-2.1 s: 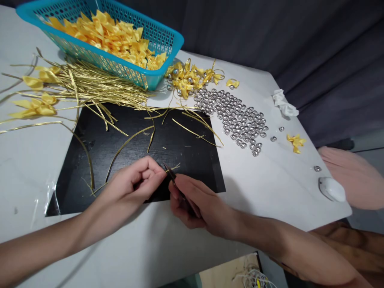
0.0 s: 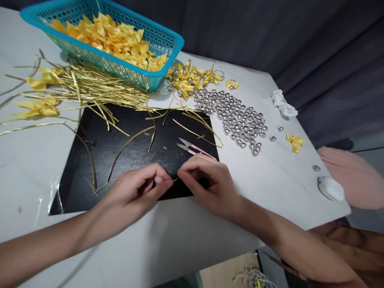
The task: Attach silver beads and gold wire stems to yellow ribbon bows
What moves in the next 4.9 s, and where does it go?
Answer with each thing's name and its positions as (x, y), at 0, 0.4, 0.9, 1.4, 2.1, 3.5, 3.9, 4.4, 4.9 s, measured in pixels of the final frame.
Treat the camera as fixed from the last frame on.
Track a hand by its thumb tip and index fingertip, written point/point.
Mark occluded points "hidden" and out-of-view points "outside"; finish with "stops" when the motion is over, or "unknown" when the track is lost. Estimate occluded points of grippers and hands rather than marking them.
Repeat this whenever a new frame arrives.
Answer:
short thin gold wire: (175, 179) (174, 174) (181, 166) (174, 179) (140, 153) hidden hidden hidden hidden
yellow ribbon bow: hidden hidden hidden hidden hidden (130, 137) (145, 163) (144, 154) (151, 168)
left hand: (170, 180)/(165, 192) (170, 176)/(166, 186) (171, 175)/(167, 185) (171, 182)/(167, 189) (130, 154)/(131, 162) (124, 145)/(127, 120) (145, 169)/(148, 165) (146, 152)/(148, 147) (145, 161)/(140, 166)
right hand: (179, 172)/(179, 182) (174, 169)/(181, 177) (191, 152)/(195, 158) (191, 154)/(189, 150) (142, 154)/(134, 158) (130, 140)/(141, 150) (143, 172)/(152, 176) (146, 153)/(151, 150) (158, 157)/(158, 163)

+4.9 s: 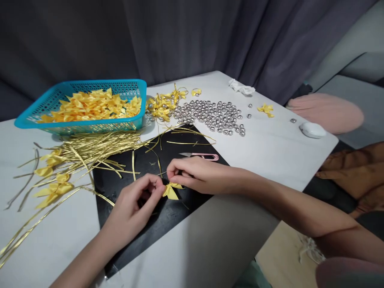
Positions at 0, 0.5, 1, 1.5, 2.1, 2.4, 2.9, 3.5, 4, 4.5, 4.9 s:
yellow ribbon bow: (172, 190) (168, 188) (159, 192) (161, 185) (169, 188) (171, 189) (172, 195) (168, 192) (169, 189) (169, 188) (168, 186)
left hand: (164, 187)/(162, 194) (160, 183)/(158, 187) (164, 189)/(158, 182) (161, 185)/(162, 176) (164, 187)/(162, 188) (162, 194)/(166, 193) (165, 194)/(163, 200) (162, 186)/(162, 194) stops
right hand: (173, 178)/(175, 183) (174, 182)/(174, 182) (164, 195)/(165, 187) (166, 185)/(166, 184) (177, 183)/(172, 186) (179, 185)/(179, 189) (177, 194)/(180, 197) (174, 187)/(179, 190) (176, 183)/(180, 189) (175, 182)/(178, 187) (174, 179)/(179, 184)

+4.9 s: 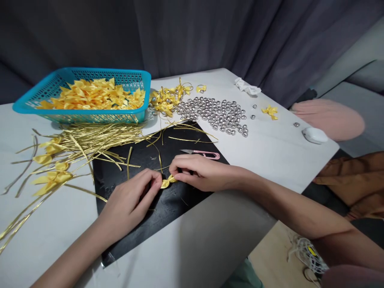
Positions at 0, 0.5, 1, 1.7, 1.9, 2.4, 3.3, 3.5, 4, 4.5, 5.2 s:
yellow ribbon bow: (168, 182) (165, 170) (161, 171) (167, 174) (165, 174) (160, 179) (160, 172) (161, 172) (126, 165) (123, 166) (148, 171)
left hand: (161, 181)/(160, 187) (156, 179)/(156, 185) (156, 174)/(155, 182) (158, 177)/(154, 175) (157, 175)/(152, 170) (162, 175)/(159, 175) (157, 182)/(149, 182) (164, 185)/(160, 179) (132, 169)/(118, 169) (129, 168)/(110, 168) (154, 173)/(145, 172)
right hand: (175, 175)/(179, 180) (153, 188)/(165, 186) (166, 174)/(167, 168) (154, 184)/(166, 166) (160, 183)/(165, 163) (162, 177)/(167, 176) (167, 174)/(166, 176) (163, 186)/(158, 190) (158, 171)/(155, 167) (161, 158)/(159, 160) (166, 158)/(162, 160)

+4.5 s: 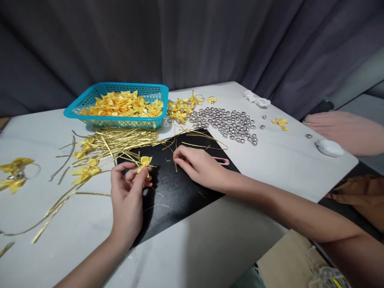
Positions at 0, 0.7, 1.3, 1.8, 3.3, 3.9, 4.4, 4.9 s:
yellow ribbon bow: (145, 165) (166, 171) (169, 170) stops
left hand: (150, 167)/(134, 165) (171, 172)/(162, 171) (173, 172)/(165, 168) (174, 172)/(166, 172) (170, 171)/(165, 174) (170, 171)/(166, 173) (166, 177)/(167, 178) (168, 183)/(172, 180)
right hand: (176, 161)/(173, 162) (181, 160)/(177, 162) (181, 166)/(178, 171) (183, 170)/(181, 173) (186, 171)/(180, 174) (186, 176)/(181, 179) (187, 184)/(176, 186) (183, 181)/(175, 187)

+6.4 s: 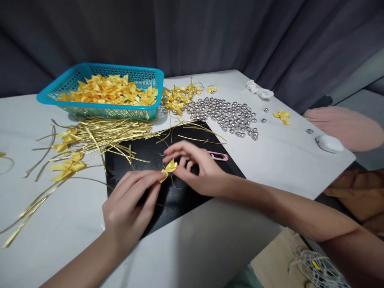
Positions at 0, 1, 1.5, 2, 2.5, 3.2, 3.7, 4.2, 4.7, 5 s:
yellow ribbon bow: (169, 170) (174, 174) (167, 177) (173, 179) (177, 175) (175, 181) (170, 187) (167, 193) stops
left hand: (155, 183)/(167, 180) (161, 190)/(173, 180) (161, 189)/(170, 180) (163, 194)/(177, 184) (166, 191)/(178, 185) (166, 179)/(170, 169) unknown
right hand: (172, 168)/(165, 161) (172, 163)/(169, 173) (165, 171)/(168, 182) (175, 169)/(174, 180) (174, 153)/(183, 170) (169, 161)/(166, 170) (209, 125)/(202, 125) (228, 130)/(223, 129) (184, 147)/(186, 149) (184, 152)/(183, 153)

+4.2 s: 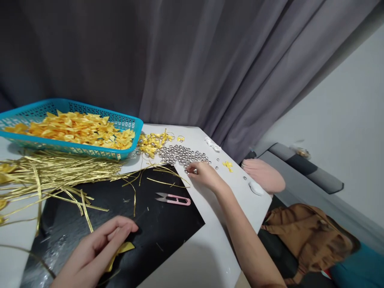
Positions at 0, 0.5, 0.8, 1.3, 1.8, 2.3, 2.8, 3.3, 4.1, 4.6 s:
yellow ribbon bow: (121, 251) (122, 249) (121, 253) (119, 253) (121, 250) (123, 227) (141, 234) (135, 227) (126, 216) (129, 228)
silver bead: hidden (153, 194) (149, 201) (143, 208) (134, 219) (133, 218) (138, 220) (132, 225) (133, 225) (135, 232)
left hand: (123, 227)/(133, 229) (130, 219)/(134, 229) (130, 223)/(135, 232) (138, 226)/(137, 233) (137, 229)/(136, 235) (136, 232)/(136, 217) (142, 234)/(143, 237) (142, 238)/(143, 217) (129, 219)/(129, 222) (129, 224)/(118, 237)
right hand: (191, 174)/(187, 173) (151, 192)/(152, 193) (150, 199)/(149, 198) (143, 206)/(143, 205) (135, 215)/(136, 217) (145, 206)/(143, 211) (150, 199)/(150, 202) (152, 194)/(153, 198) (148, 198)/(150, 203) (151, 190)/(154, 195)

